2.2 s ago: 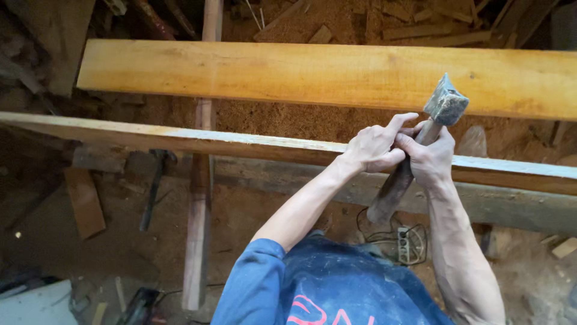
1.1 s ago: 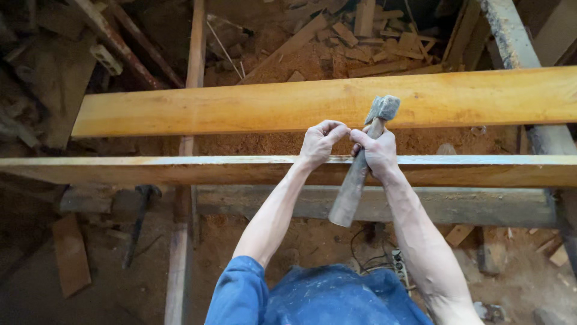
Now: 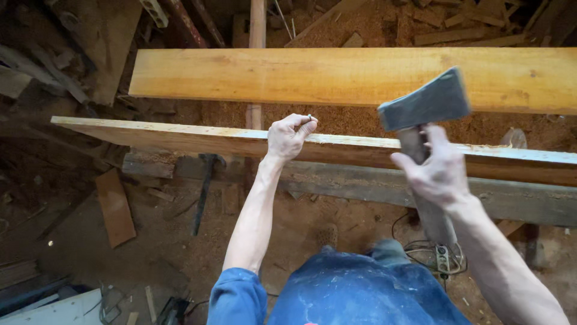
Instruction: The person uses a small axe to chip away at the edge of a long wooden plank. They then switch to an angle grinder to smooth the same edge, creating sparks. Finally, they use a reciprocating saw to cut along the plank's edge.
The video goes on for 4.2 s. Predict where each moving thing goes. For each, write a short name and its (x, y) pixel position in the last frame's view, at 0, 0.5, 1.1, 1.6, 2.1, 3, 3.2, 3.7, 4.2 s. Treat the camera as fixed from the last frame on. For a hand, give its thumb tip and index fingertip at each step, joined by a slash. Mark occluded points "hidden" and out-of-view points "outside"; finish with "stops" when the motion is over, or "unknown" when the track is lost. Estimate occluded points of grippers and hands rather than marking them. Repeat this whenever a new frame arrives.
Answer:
small axe with wooden handle: (424, 153) (389, 167) (402, 165) hidden hidden (396, 176) (395, 169) (387, 160) (399, 172)
small metal nail: (310, 117) (326, 123) (344, 122) (384, 118) (385, 126) (353, 136) (353, 136) (355, 140) (356, 142)
left hand: (317, 125)/(313, 120) (328, 129)/(327, 124) (342, 130)/(342, 125) (383, 131)/(387, 120) (382, 136)/(388, 130) (354, 141)/(353, 137) (354, 140)/(352, 136) (354, 143)/(353, 140) (354, 143)/(354, 140)
right hand: (399, 157)/(415, 135) (372, 169)/(384, 150) (382, 171)/(397, 143) unknown

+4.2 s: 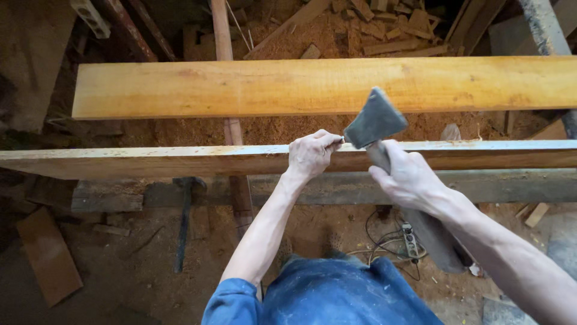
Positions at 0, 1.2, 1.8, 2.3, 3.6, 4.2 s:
small axe with wooden handle: (391, 162) (398, 135) (408, 122) (415, 116) (391, 174) (460, 271)
left hand: (340, 141)/(340, 139) (341, 152)/(340, 141) (340, 150)/(338, 141) (341, 153)/(338, 144) (343, 151)/(340, 142) (361, 162)/(360, 161)
right hand: (371, 168)/(380, 144) (375, 144)/(387, 126) (379, 141)/(392, 127) (382, 138)/(394, 126) (372, 182)/(382, 160) (443, 273)/(448, 266)

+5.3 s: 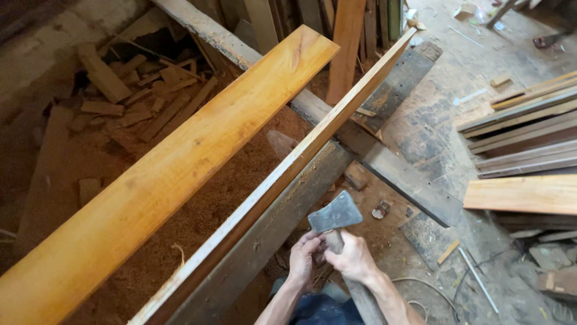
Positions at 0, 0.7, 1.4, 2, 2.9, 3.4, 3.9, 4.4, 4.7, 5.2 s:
small axe with wooden handle: (341, 246) (336, 232) (356, 227) (343, 192) (321, 175) (335, 155) (338, 134) (340, 138) (319, 178) (323, 175)
small metal nail: (321, 236) (297, 199) (265, 151) (273, 158) (278, 164) (280, 162) (283, 166) (283, 166) (276, 163) (287, 161)
left hand: (318, 240)/(320, 231) (314, 246)/(314, 239) (270, 157)/(266, 152) (277, 161)/(274, 158) (277, 163)/(277, 159) (280, 163)/(279, 160) (274, 169)/(274, 152) (266, 166)/(272, 152) stops
right hand: (326, 250)/(329, 234) (322, 239)/(328, 236) (342, 230)/(343, 227) (331, 205)/(326, 189) (305, 178)/(303, 149) (319, 164)/(314, 136) (326, 150)/(322, 131) (325, 149)/(321, 130) (303, 178)/(302, 156) (305, 173)/(304, 151)

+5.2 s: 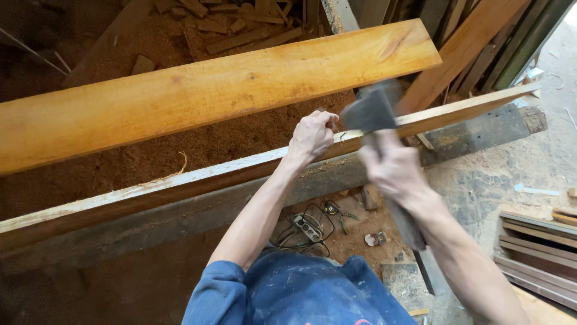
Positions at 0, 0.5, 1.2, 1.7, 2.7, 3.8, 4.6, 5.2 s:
small axe with wooden handle: (384, 152) (396, 163) (448, 111) (389, 163) (276, 212) outside outside outside
left hand: (326, 125)/(335, 119) (325, 125)/(314, 136) (325, 123)/(313, 137) (328, 127)/(322, 130) (225, 222)/(230, 210) outside outside outside
right hand: (369, 142)/(376, 122) (374, 153)/(386, 139) (413, 118)/(421, 115) (369, 163)/(378, 152) (252, 235)/(258, 212) outside outside outside

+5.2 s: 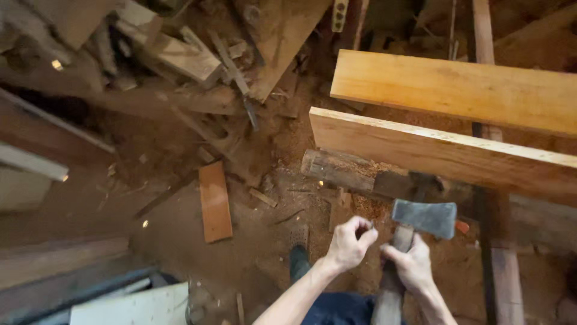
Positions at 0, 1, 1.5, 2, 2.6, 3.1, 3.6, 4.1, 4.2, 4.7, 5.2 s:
small axe with wooden handle: (408, 246) (419, 232) (399, 222) (402, 183) (381, 180) (372, 225) (340, 242) (345, 272) (345, 272) (360, 242) (369, 204)
small metal nail: (371, 224) (331, 129) (332, 130) (326, 130) (329, 135) (292, 123) (292, 123) (292, 123) (292, 123) hidden hidden
left hand: (375, 231)/(371, 228) (345, 153)/(346, 148) (349, 155)/(350, 149) (350, 156)/(352, 150) (349, 160)/(353, 157) (328, 173)/(319, 143) (309, 187)/(310, 152) (302, 189)/(325, 160) (306, 190)/(327, 161) (354, 162)/(353, 149) (346, 134)/(346, 135)
right hand: (386, 245)/(394, 237) (392, 227)/(406, 217) (375, 224)/(388, 214) (379, 188)/(397, 165) (364, 180)/(376, 165) (355, 232)/(367, 228) (331, 248)/(344, 237) (336, 260)/(345, 255) (336, 261)/(348, 258) (347, 250)/(362, 241) (354, 217)/(366, 202)

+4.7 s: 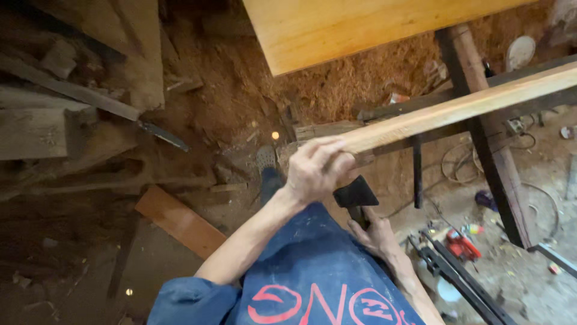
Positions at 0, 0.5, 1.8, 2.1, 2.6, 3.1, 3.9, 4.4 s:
small axe with wooden handle: (359, 209) (374, 191) (379, 144) (370, 146) (402, 130) (420, 117) (412, 115) (463, 72)
left hand: (348, 160)/(342, 146) (316, 120)/(315, 120) (328, 132)/(326, 127) (329, 132)/(329, 127) (335, 139)/(331, 121) (335, 135)/(330, 124) (330, 133)/(328, 122) (327, 133)/(327, 121)
right hand: (352, 224)/(360, 207) (366, 213)/(369, 189) (361, 150)/(364, 124) (357, 148)/(360, 124) (378, 137)/(385, 112) (393, 128)/(399, 110) (385, 121)/(385, 114) (421, 104)/(425, 90)

